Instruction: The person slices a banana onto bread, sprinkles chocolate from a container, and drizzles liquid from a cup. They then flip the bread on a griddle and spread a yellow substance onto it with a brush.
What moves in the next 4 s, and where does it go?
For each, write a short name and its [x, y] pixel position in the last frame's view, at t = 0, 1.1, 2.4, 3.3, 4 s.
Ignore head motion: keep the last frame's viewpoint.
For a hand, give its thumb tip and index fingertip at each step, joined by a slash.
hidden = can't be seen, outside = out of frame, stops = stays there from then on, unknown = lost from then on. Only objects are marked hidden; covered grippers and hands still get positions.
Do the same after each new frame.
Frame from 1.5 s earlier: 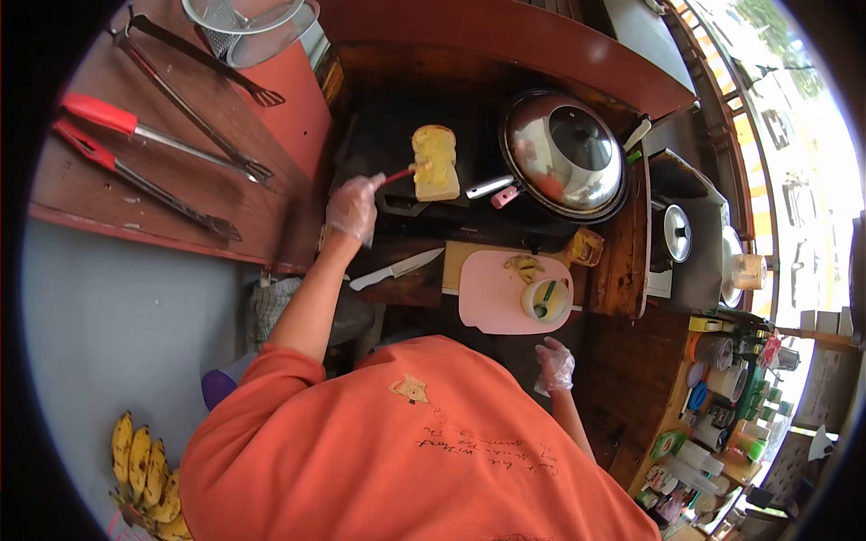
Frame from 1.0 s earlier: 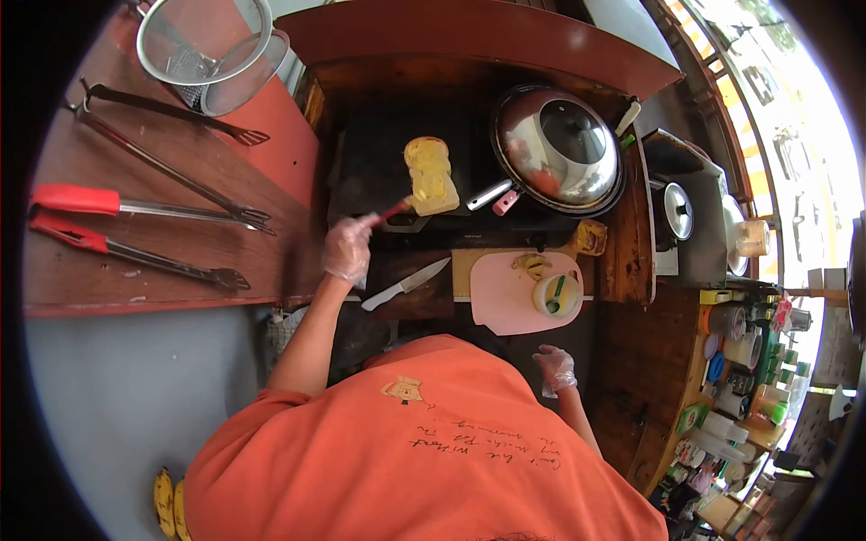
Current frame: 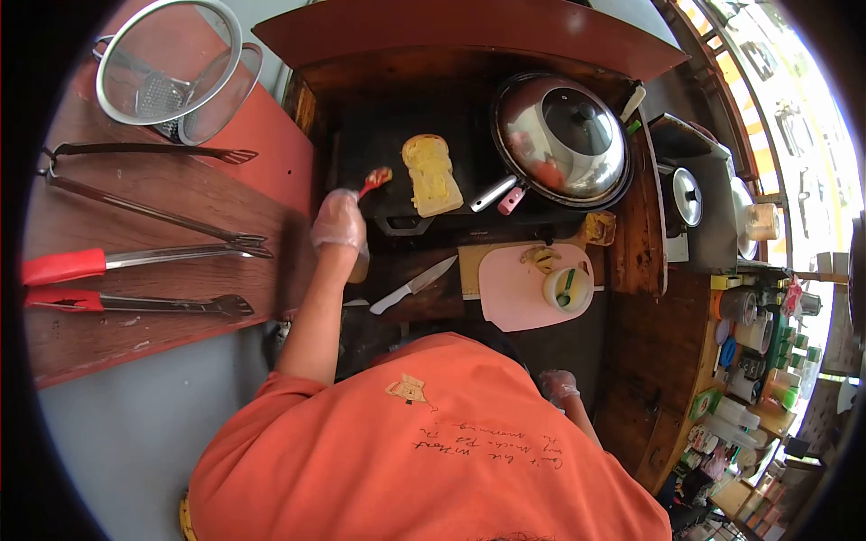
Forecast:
red silicone brush: [364, 191] [434, 224] [479, 255] [483, 294] [515, 285]
red-handled metal tongs: [124, 281] [124, 281] [124, 281] [134, 290] [377, 288]
left hand: [353, 200]/[355, 197] [411, 236]/[423, 227] [486, 270]/[481, 252] [88, 297]/[86, 294] [347, 324]/[350, 296]
right hand: [541, 374]/[540, 373] [561, 377]/[560, 373] [494, 323]/[497, 326] [493, 337]/[492, 343] [524, 326]/[521, 332]

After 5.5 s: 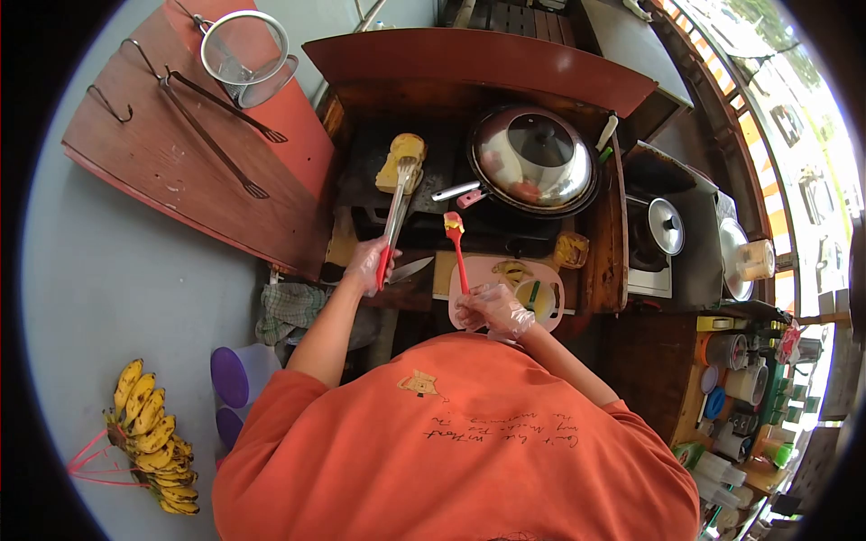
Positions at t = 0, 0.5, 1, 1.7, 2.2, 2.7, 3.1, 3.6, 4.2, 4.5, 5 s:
red silicone brush: [459, 256] [468, 254] [465, 261] [451, 267] [432, 272] [443, 267] [430, 251] [376, 206] [376, 186] [378, 215] hidden
red-handled metal tongs: [396, 220] [389, 200] [354, 174] [309, 217] [246, 128] [218, 147] [177, 158] stops
bread sandwich: [402, 164] [394, 154] [388, 145] [393, 164] stops
left hand: [388, 232]/[393, 245] [389, 214]/[389, 218] [341, 194]/[338, 178] [291, 230]/[290, 225] [193, 161]/[195, 151] [158, 154]/[169, 146] [257, 216]/[257, 208] [382, 205]/[388, 209] [371, 195]/[367, 202] [365, 236]/[364, 238] [569, 250]/[565, 250]
right hand: [461, 293]/[461, 302] [469, 292]/[468, 303] [468, 299]/[466, 307] [455, 304]/[455, 314] [442, 307]/[444, 316] [452, 303]/[454, 308] [438, 293]/[440, 301] [380, 247]/[380, 254] [441, 277]/[440, 284] [497, 300]/[491, 307] [603, 378]/[595, 380]

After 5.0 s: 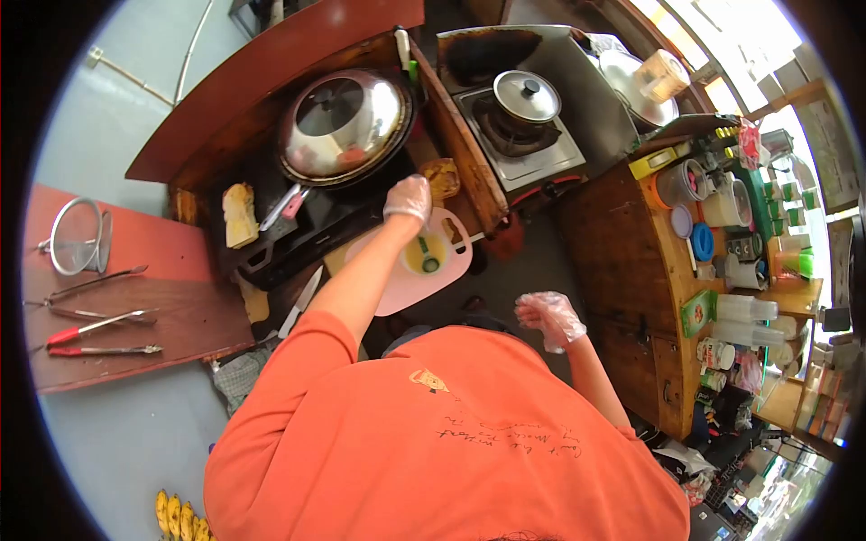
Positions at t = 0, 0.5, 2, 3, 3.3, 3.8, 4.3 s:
red silicone brush: hidden hidden hidden [358, 267] [244, 293] [217, 224] [218, 226]
left hand: [419, 185]/[418, 186] [423, 179]/[422, 176] [439, 178]/[439, 174] [345, 284]/[356, 270] [247, 309]/[249, 295] [206, 243]/[210, 229] [208, 242]/[214, 230]
right hand: [527, 294]/[524, 299] [567, 339]/[564, 342] [564, 347]/[561, 357] [537, 322]/[545, 330] [523, 332]/[524, 329] [480, 347]/[481, 348] [463, 354]/[467, 354]

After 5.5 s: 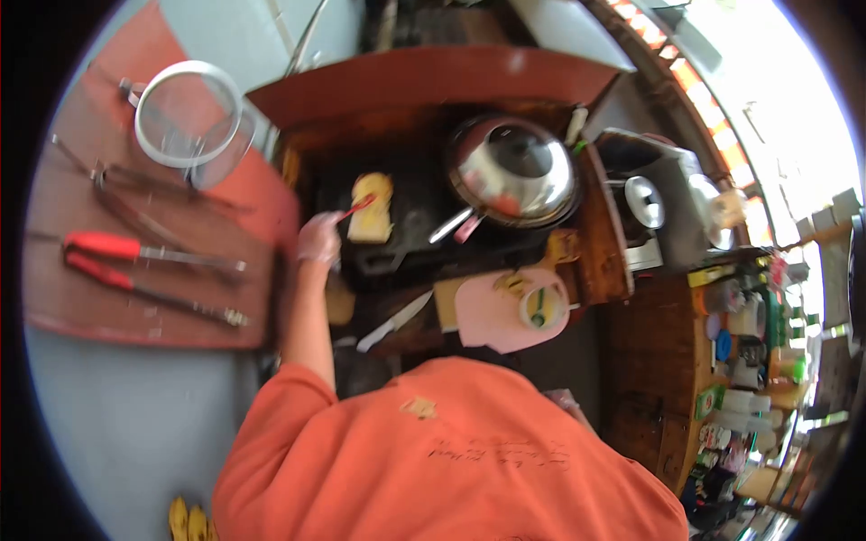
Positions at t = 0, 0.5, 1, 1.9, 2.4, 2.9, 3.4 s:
red silicone brush: [350, 211] [360, 246] [563, 264] hidden hidden [569, 258] [426, 310]
left hand: [329, 220]/[338, 213] [342, 260]/[349, 249] [551, 270]/[553, 262] [552, 255]/[548, 252] [549, 250]/[549, 249] [569, 258]/[569, 256] [410, 324]/[415, 314]
right hand: [540, 404]/[542, 400] [572, 399]/[571, 394] [596, 394]/[594, 388] [605, 413]/[603, 413] [598, 430]/[596, 432] [600, 414]/[597, 418] [583, 394]/[583, 394]

